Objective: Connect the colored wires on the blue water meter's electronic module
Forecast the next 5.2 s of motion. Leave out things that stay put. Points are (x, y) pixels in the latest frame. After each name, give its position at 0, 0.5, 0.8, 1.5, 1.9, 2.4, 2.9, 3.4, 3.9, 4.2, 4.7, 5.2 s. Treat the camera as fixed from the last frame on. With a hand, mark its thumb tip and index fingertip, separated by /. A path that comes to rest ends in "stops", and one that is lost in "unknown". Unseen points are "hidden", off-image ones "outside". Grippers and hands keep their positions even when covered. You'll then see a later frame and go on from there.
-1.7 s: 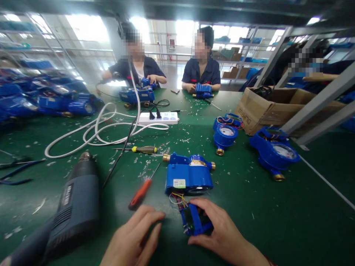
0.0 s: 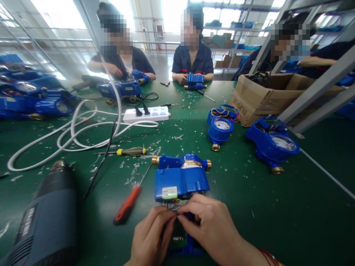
blue electronic module with colored wires: (182, 235) (182, 236) (183, 237) (184, 237) (183, 238) (184, 239) (184, 239) (185, 237) (185, 241) (186, 237) (190, 229) (186, 233)
left hand: (169, 219)/(176, 217) (170, 219)/(177, 216) (172, 220)/(176, 220) (172, 222)/(178, 220) (172, 225)/(178, 221) (172, 225)/(178, 221) (172, 224)/(178, 221) (173, 224)/(177, 223) (173, 223)/(178, 222) (177, 226)/(182, 220) (181, 221)/(189, 221) (182, 223)/(182, 230)
right hand: (183, 216)/(177, 215) (186, 217)/(180, 221) (189, 218)/(183, 220) (186, 217)/(179, 219) (186, 218)/(182, 225) (187, 219)/(183, 225) (187, 218)/(182, 224) (189, 218)/(183, 222) (192, 221)/(179, 216) (190, 224)/(183, 221) (195, 221)/(186, 220) (193, 224)/(185, 223)

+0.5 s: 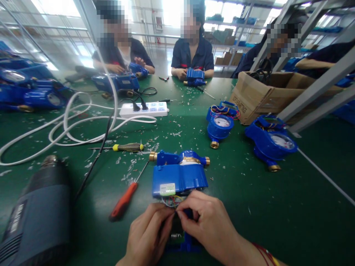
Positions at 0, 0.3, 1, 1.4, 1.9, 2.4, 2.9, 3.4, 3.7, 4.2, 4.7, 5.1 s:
blue electronic module with colored wires: (180, 233) (180, 234) (181, 233) (181, 235) (181, 235) (182, 235) (183, 234) (182, 237) (184, 233) (188, 226) (184, 229) (184, 229)
left hand: (167, 215)/(175, 213) (169, 217)/(174, 216) (170, 219)/(176, 216) (169, 221)/(176, 217) (169, 221)/(176, 218) (169, 220)/(176, 218) (171, 220)/(174, 219) (171, 219)/(176, 218) (174, 223)/(180, 217) (179, 217)/(187, 217) (180, 219)/(180, 226) (180, 212)/(182, 222)
right hand: (184, 214)/(178, 217) (187, 214)/(181, 216) (183, 214)/(177, 216) (184, 214)/(180, 221) (185, 216)/(181, 221) (185, 215)/(180, 220) (187, 214)/(180, 218) (189, 217)/(177, 213) (188, 221)/(181, 217) (193, 218)/(184, 216) (191, 220)/(183, 220) (194, 219)/(185, 218)

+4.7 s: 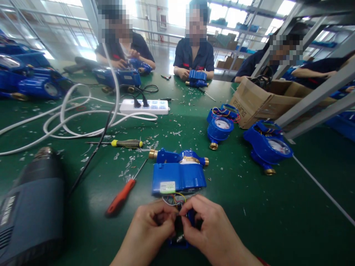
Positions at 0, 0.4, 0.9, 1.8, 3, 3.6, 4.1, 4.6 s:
left hand: (178, 218)/(178, 224) (179, 211)/(180, 221) (176, 216)/(176, 224) (176, 217)/(176, 223) (180, 218)/(183, 217) (181, 213)/(179, 222) (184, 212)/(180, 219) (181, 215)/(178, 223)
right hand: (189, 219)/(181, 218) (191, 218)/(183, 217) (187, 220)/(177, 216) (189, 217)/(182, 218) (192, 216)/(186, 223) (190, 217)/(181, 226) stops

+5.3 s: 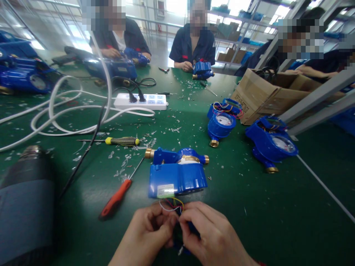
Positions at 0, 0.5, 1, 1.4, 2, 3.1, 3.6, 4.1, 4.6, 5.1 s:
left hand: (186, 216)/(179, 224) (180, 216)/(179, 227) (184, 216)/(176, 226) (182, 216)/(177, 228) (179, 225)/(178, 224) (180, 212)/(177, 225) (169, 223)/(174, 215) (169, 224)/(174, 216) (171, 224)/(177, 215) (174, 222)/(180, 214)
right hand: (189, 220)/(181, 228) (189, 219)/(181, 228) (189, 219)/(179, 227) (190, 219)/(181, 227) (189, 217)/(179, 220) (187, 218)/(181, 221) stops

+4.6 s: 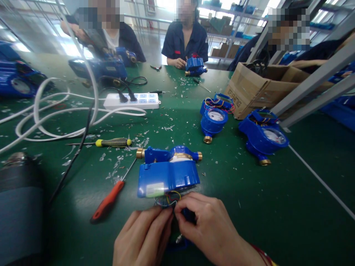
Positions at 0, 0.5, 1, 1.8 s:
left hand: (164, 221)/(169, 213) (166, 220)/(172, 212) (167, 219)/(170, 216) (167, 214)/(168, 213)

